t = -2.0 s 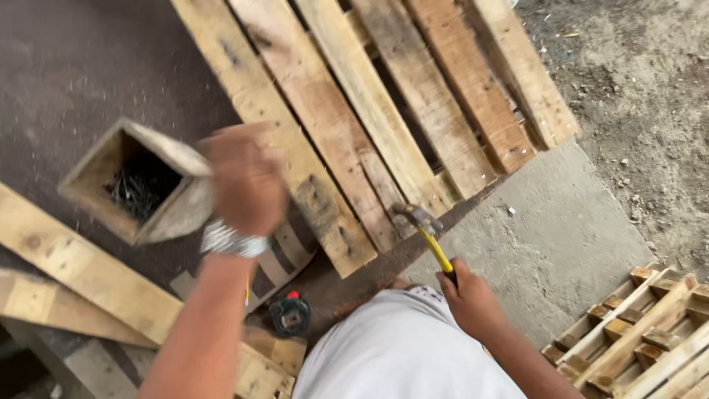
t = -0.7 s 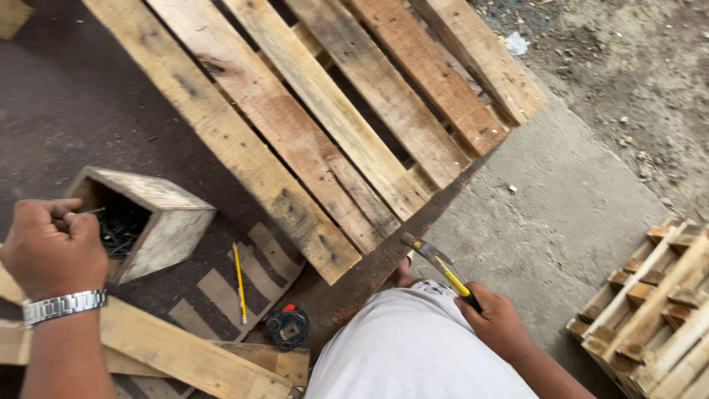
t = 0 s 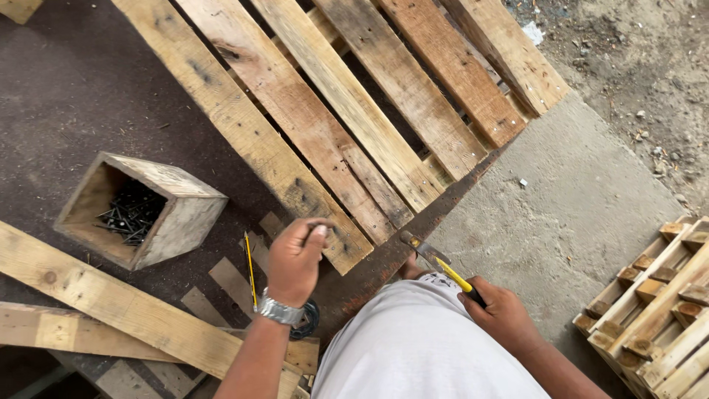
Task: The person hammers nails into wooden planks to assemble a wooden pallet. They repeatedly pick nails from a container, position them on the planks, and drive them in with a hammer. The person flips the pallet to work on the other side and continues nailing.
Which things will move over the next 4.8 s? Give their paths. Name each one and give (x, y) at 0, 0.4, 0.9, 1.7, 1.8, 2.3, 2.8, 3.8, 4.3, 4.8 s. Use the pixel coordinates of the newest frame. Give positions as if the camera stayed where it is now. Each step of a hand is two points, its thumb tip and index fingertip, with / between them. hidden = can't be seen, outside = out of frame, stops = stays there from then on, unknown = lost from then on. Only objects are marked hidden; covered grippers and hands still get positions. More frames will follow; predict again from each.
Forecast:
claw hammer with yellow and black handle: (452, 275) (444, 270) (430, 256) (430, 267) (413, 258) (406, 249) (400, 248) (424, 252) (416, 242) (433, 200)
dark metal nail: (327, 226) (360, 213) (358, 216) (352, 216) hidden hidden hidden hidden hidden hidden
left hand: (324, 228)/(332, 228) (364, 216)/(363, 209) (356, 217)/(355, 212) (344, 226)/(348, 213) (321, 206)/(327, 181) (307, 195)/(300, 157) (302, 197)/(297, 162) (311, 196)/(306, 159) (129, 207)/(114, 202) (151, 189)/(145, 187)
right hand: (460, 297)/(472, 297) (452, 294)/(462, 292) (433, 279)/(437, 265) (432, 290)/(438, 278) (422, 286)/(432, 281) (431, 275)/(440, 276) (418, 278)/(433, 282) (429, 273)/(441, 270) (431, 268)/(444, 268) (453, 214)/(454, 206)

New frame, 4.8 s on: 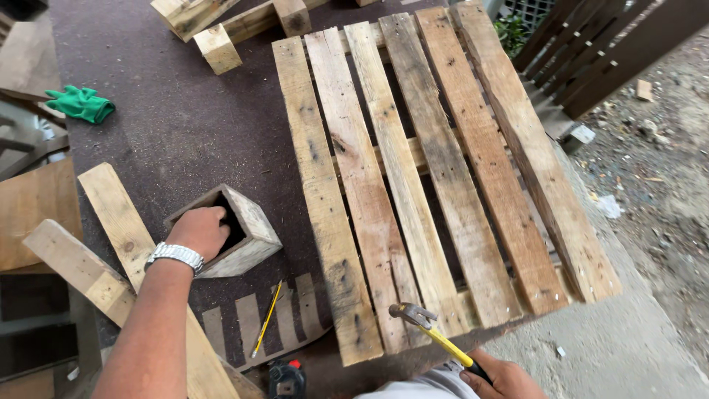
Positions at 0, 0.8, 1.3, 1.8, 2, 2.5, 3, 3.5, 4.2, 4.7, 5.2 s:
claw hammer with yellow and black handle: (450, 348) (476, 238) (462, 195) (446, 105) (432, 84) (417, 66) (400, 30) outside (397, 21) (395, 22) (387, 24)
dark metal nail: hidden (216, 182) (333, 83) (320, 17) (312, 13) (316, 10) (335, 7) (333, 6) (337, 15) stops
left hand: (225, 228)/(221, 224) (214, 186)/(225, 188) (326, 72)/(323, 74) (317, 18)/(316, 16) (308, 12)/(314, 12) (314, 8)/(316, 11) (334, 8)/(333, 9) (334, 10)/(333, 12) (361, 39)/(316, 39) (357, 38)/(315, 38) (346, 48)/(312, 37)
right hand: (464, 374)/(468, 365) (497, 250)/(502, 250) (478, 206)/(481, 207) (453, 120)/(455, 124) (440, 99)/(446, 107) (424, 79)/(423, 89) (411, 51)/(414, 56) (375, 9)/(379, 13) (403, 42)/(399, 46) (401, 40)/(397, 46) (393, 42)/(391, 49)

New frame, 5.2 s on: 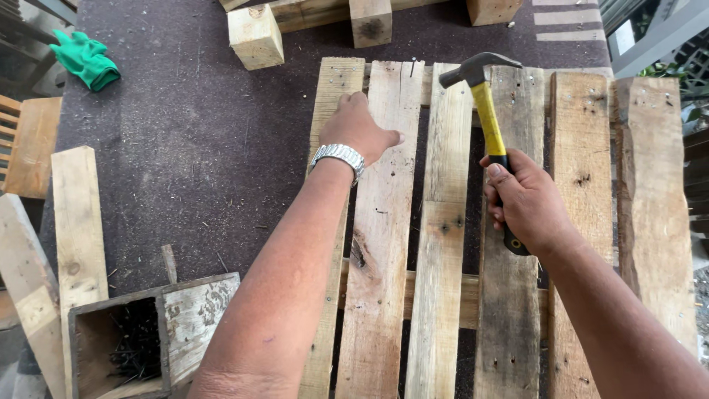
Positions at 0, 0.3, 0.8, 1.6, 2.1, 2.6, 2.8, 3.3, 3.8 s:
claw hammer with yellow and black handle: (491, 131) (474, 120) (490, 119) (498, 81) (502, 54) (472, 92) (461, 106) (483, 74) (473, 120)
left hand: (405, 141)/(359, 100) (394, 149)/(362, 105) (427, 136)/(373, 114) (447, 144)/(365, 110) (444, 145)/(364, 109) (441, 146)/(361, 103) (441, 148)/(361, 109) (435, 155)/(354, 109) (353, 118)/(357, 106)
right hand: (490, 167)/(480, 170) (473, 154)/(467, 157) (487, 155)/(478, 160) (511, 137)/(507, 135) (513, 92)/(513, 104) (549, 67)/(540, 94) (475, 95)/(483, 99) (492, 104)/(490, 110) (482, 159)/(487, 163)

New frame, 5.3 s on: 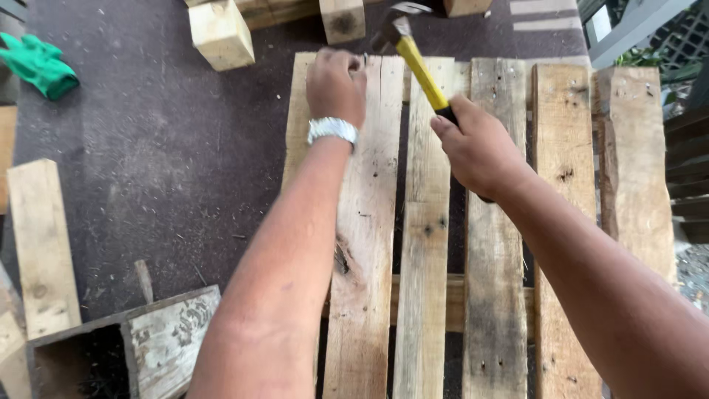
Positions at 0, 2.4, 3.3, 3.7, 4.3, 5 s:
claw hammer with yellow and black handle: (427, 82) hidden (482, 116) (481, 117) (487, 117) (427, 81)
small wood chip: hidden (335, 69) (352, 61) hidden hidden (256, 67)
left hand: (372, 74)/(356, 63) (402, 114)/(343, 84) (352, 63)/(345, 68) (340, 58)/(338, 62) (302, 52)/(287, 22) (395, 147)/(331, 109)

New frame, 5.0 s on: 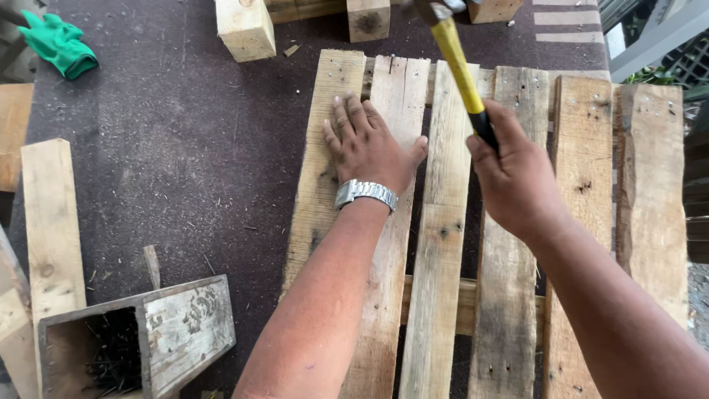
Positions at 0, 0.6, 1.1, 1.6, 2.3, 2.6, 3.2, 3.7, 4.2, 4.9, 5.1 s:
claw hammer with yellow and black handle: (462, 75) (438, 90) (479, 39) (615, 57) (468, 68) (454, 151) (559, 383) (548, 344) (519, 264) (494, 113) (446, 117)
dark metal nail: hidden hidden hidden hidden hidden hidden hidden (175, 268) (394, 84) (390, 90) (391, 90)
left hand: (423, 140)/(360, 98) (417, 141)/(355, 101) (417, 144)/(354, 103) (420, 143)/(353, 100) (400, 151)/(343, 110) (88, 288)/(88, 268) (103, 381)/(104, 366) (157, 304)/(142, 246) (391, 86)/(395, 83) (387, 92)/(389, 95) (387, 88)/(388, 93)
right hand: (478, 149)/(482, 127) (459, 136)/(466, 144) (500, 108)/(501, 122) (536, 69)/(515, 100) (446, 139)/(460, 142) (472, 211)/(478, 225) outside outside (517, 316)/(505, 325) (504, 195)/(505, 186) (457, 174)/(460, 177)

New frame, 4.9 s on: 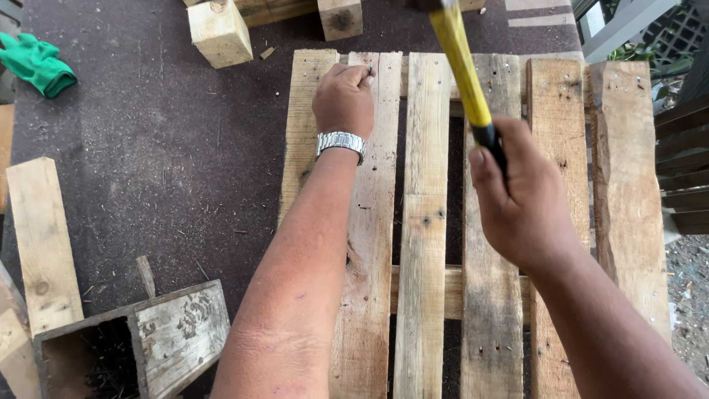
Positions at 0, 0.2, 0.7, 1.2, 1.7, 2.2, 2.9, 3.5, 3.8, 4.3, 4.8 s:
claw hammer with yellow and black handle: (468, 83) (422, 92) (411, 100) (441, 52) (635, 62) (398, 118) (490, 347) outside outside outside outside
left hand: (368, 76)/(369, 79) (366, 71)/(368, 77) (379, 130)/(339, 82) (388, 207)/(350, 161) (388, 207)/(348, 157) (385, 209)/(344, 162) (380, 290)/(350, 235) outside outside outside outside
right hand: (483, 161)/(484, 154) (438, 147)/(442, 150) (443, 152)/(448, 154) (456, 119)/(458, 127) (482, 95)/(458, 98) (434, 139)/(442, 141) outside outside outside outside outside

